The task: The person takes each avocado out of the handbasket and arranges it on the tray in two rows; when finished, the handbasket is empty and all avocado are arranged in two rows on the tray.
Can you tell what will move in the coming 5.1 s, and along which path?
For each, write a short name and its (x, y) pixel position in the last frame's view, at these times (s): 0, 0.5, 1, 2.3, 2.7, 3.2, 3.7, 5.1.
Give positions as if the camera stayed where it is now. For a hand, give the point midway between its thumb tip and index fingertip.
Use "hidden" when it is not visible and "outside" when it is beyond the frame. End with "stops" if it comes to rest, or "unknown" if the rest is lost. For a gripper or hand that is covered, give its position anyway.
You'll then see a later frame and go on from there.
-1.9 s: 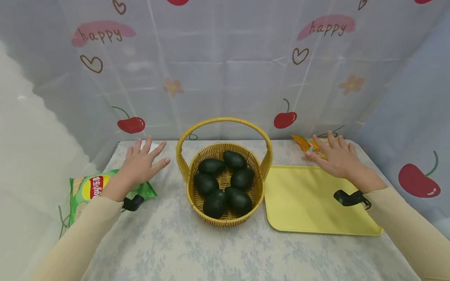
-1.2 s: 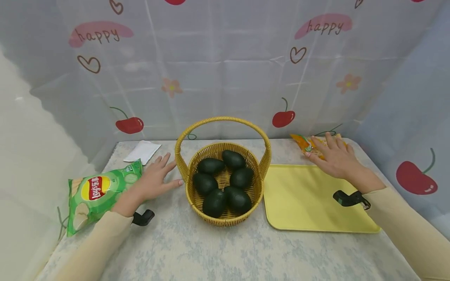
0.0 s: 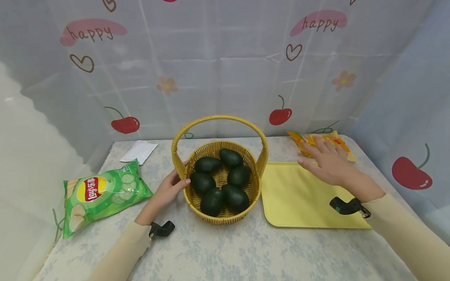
dark green avocado: (236, 197) (236, 197) (236, 197) (236, 197) (235, 198) (235, 198) (238, 193) (271, 186)
right hand: (301, 152) (286, 162) (268, 176) (229, 196) (231, 200) (230, 200) (233, 196) (270, 186)

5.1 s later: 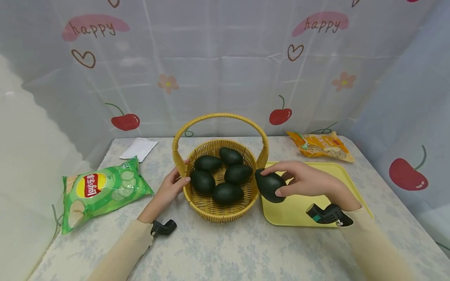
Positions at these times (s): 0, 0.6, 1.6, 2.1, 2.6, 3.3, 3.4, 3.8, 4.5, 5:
dark green avocado: (271, 185) (280, 175) (271, 172) (271, 171) (270, 172) (274, 170) stops
right hand: (271, 184) (280, 172) (270, 166) (271, 165) (272, 165) (288, 156) (287, 156) (277, 166) (242, 184) (226, 194)

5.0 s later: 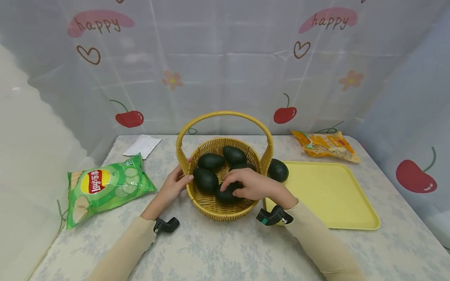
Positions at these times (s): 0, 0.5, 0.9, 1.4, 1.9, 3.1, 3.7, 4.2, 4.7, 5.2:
dark green avocado: (230, 193) (231, 196) (232, 198) (232, 198) (235, 188) (295, 178) (309, 168) stops
right hand: (229, 193) (228, 197) (228, 199) (228, 199) (234, 188) (297, 175) (310, 163) stops

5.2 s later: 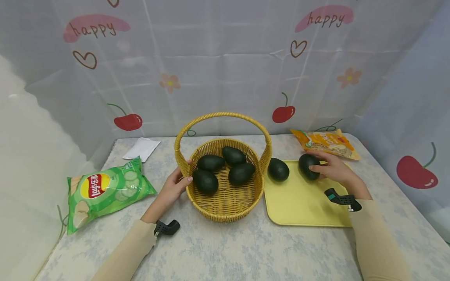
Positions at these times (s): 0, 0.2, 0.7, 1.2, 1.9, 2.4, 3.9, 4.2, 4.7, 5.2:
right hand: (308, 159) (307, 160) (310, 157) (314, 150) (281, 163) (275, 165) (278, 164) (273, 170) (239, 177) (239, 177)

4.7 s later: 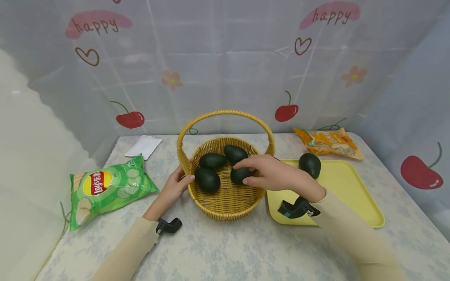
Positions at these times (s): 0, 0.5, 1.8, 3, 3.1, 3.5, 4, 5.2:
dark green avocado: (243, 174) (242, 173) (235, 185) (236, 185) (236, 185) (239, 181) (252, 181) (307, 180)
right hand: (241, 176) (241, 175) (229, 181) (229, 185) (229, 184) (235, 180) (249, 180) (306, 177)

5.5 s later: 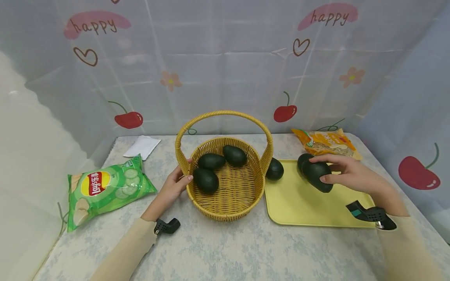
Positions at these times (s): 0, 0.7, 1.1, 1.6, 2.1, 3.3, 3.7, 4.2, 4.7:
dark green avocado: (318, 175) (344, 166) (346, 167) stops
right hand: (317, 171) (339, 160) (343, 163) (343, 162) (345, 161) (331, 154) (311, 159) (276, 180) (235, 180)

